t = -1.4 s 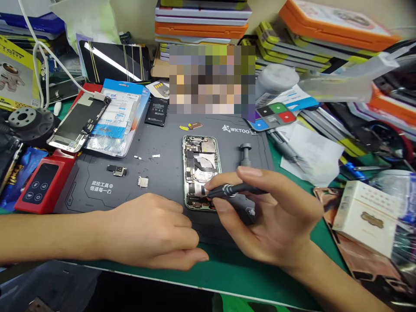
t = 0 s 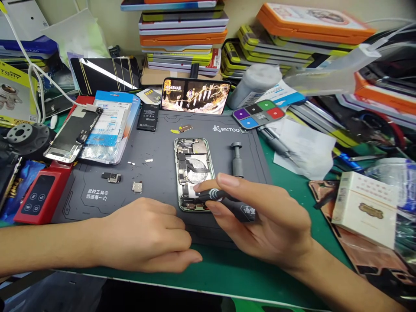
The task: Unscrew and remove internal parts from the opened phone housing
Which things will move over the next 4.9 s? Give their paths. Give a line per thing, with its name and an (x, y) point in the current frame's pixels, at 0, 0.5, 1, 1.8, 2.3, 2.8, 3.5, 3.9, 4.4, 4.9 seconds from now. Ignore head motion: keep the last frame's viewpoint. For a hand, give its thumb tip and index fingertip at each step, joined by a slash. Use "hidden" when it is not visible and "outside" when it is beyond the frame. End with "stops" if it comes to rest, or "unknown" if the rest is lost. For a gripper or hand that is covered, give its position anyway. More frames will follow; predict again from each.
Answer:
dark precision screwdriver with silver rings: (214, 194) (215, 194) (215, 194) (217, 192) (218, 194) (217, 194) (216, 197) (214, 196) (214, 196) (229, 187)
right hand: (212, 201)/(210, 179) (211, 202)/(218, 176) (210, 203)/(217, 173) (212, 200)/(214, 173) (214, 201)/(211, 178) (209, 200)/(206, 178) (209, 200)/(208, 181) (209, 200)/(206, 182) (208, 203)/(215, 180) (212, 199)/(248, 163)

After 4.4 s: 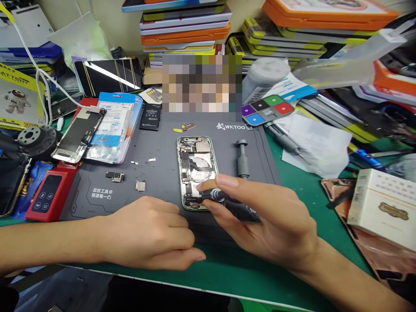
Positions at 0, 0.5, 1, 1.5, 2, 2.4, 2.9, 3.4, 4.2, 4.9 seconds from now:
dark precision screwdriver with silver rings: (216, 194) (233, 185) (219, 196) (287, 146) (285, 109) hidden hidden hidden hidden (287, 160)
gray screwdriver with wide cap: (242, 161) (242, 161) (242, 161) (242, 161) (242, 161) (242, 161) (259, 170) (239, 161) (276, 129) (231, 217)
left hand: (205, 257)/(173, 254) (203, 255)/(171, 254) (202, 256)/(172, 254) (203, 273)/(172, 260) (196, 271)/(178, 257) (140, 216)/(139, 218) (126, 194)/(123, 182) unknown
right hand: (211, 201)/(216, 178) (215, 198)/(249, 160) (208, 205)/(226, 179) (272, 156)/(327, 97) (271, 118)/(268, 105) (254, 130)/(243, 116) (224, 146)/(232, 141) (212, 163)/(218, 148) (228, 141)/(228, 144) (200, 210)/(233, 193)

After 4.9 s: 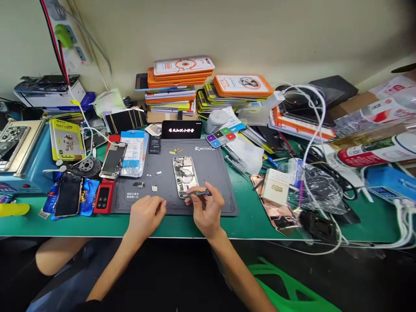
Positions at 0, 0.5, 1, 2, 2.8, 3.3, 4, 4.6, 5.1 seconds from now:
gray screwdriver with wide cap: (200, 192) (200, 192) (187, 196) (230, 183) stops
small black phone speaker module: (138, 184) (138, 184) (138, 184) (137, 187) (137, 188) (173, 202) (172, 201) (174, 204) (194, 192)
left hand: (164, 202)/(163, 208) (164, 201)/(163, 207) (165, 201)/(164, 208) (140, 189)/(140, 182) (143, 189)/(141, 188) (174, 198)/(175, 198) (167, 189)/(171, 183) (176, 205)/(175, 199) (198, 195)/(194, 189)
right hand: (194, 197)/(205, 187) (194, 197)/(201, 187) (187, 200)/(187, 191) (225, 187)/(236, 172) (226, 187)/(232, 173) stops

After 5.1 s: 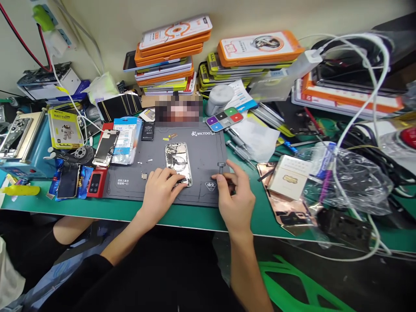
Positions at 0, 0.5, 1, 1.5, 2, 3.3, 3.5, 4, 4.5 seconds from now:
gray screwdriver with wide cap: (222, 168) (221, 169) (221, 170) (247, 177) (180, 178) (205, 179) stops
left hand: (186, 183)/(184, 177) (183, 191)/(188, 180) (185, 199)/(187, 184) (187, 198)/(189, 185) (185, 199)/(182, 202) (184, 193)/(189, 183) stops
right hand: (219, 177)/(227, 162) (218, 177)/(226, 162) (218, 177)/(228, 162) (225, 178)/(253, 161) (170, 177)/(178, 174) (206, 174)/(215, 162) stops

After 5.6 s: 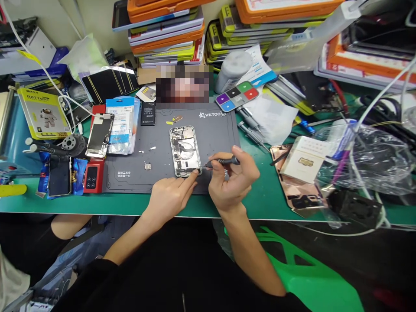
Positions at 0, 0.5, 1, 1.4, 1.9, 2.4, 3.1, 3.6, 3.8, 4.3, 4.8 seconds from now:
gray screwdriver with wide cap: (224, 161) (219, 162) (211, 163) (209, 167) (228, 161) (219, 164) (220, 163) (220, 164) (218, 163) (211, 167) (209, 166)
right hand: (211, 166)/(230, 154) (209, 164)/(224, 149) (209, 169)/(214, 153) (214, 170)/(214, 155) (212, 165)/(239, 146) (213, 163)/(230, 144) (216, 162)/(232, 141) (208, 166)/(231, 153) (207, 165)/(226, 150) (209, 172)/(213, 156) (213, 169)/(216, 154)

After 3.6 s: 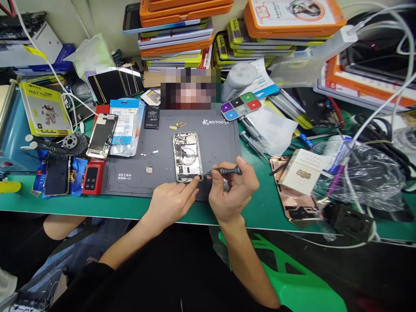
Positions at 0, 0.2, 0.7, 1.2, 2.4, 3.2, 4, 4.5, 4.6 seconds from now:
gray screwdriver with wide cap: (224, 172) (222, 171) (215, 174) (213, 173) (218, 170) (223, 172) (191, 175) (217, 173) (216, 173)
left hand: (195, 191)/(198, 179) (196, 190)/(198, 178) (196, 191)/(198, 179) (196, 191)/(198, 179) (192, 189)/(195, 176) (192, 191)/(194, 177) (193, 193)/(192, 184) (193, 190)/(195, 179) (193, 190)/(195, 179)
right hand: (211, 173)/(236, 161) (210, 172)/(232, 158) (212, 178)/(219, 163) (216, 176)/(222, 161) (209, 173)/(225, 158) (212, 175)/(233, 163) (196, 182)/(199, 177) (228, 167)/(231, 148) (225, 167)/(226, 149)

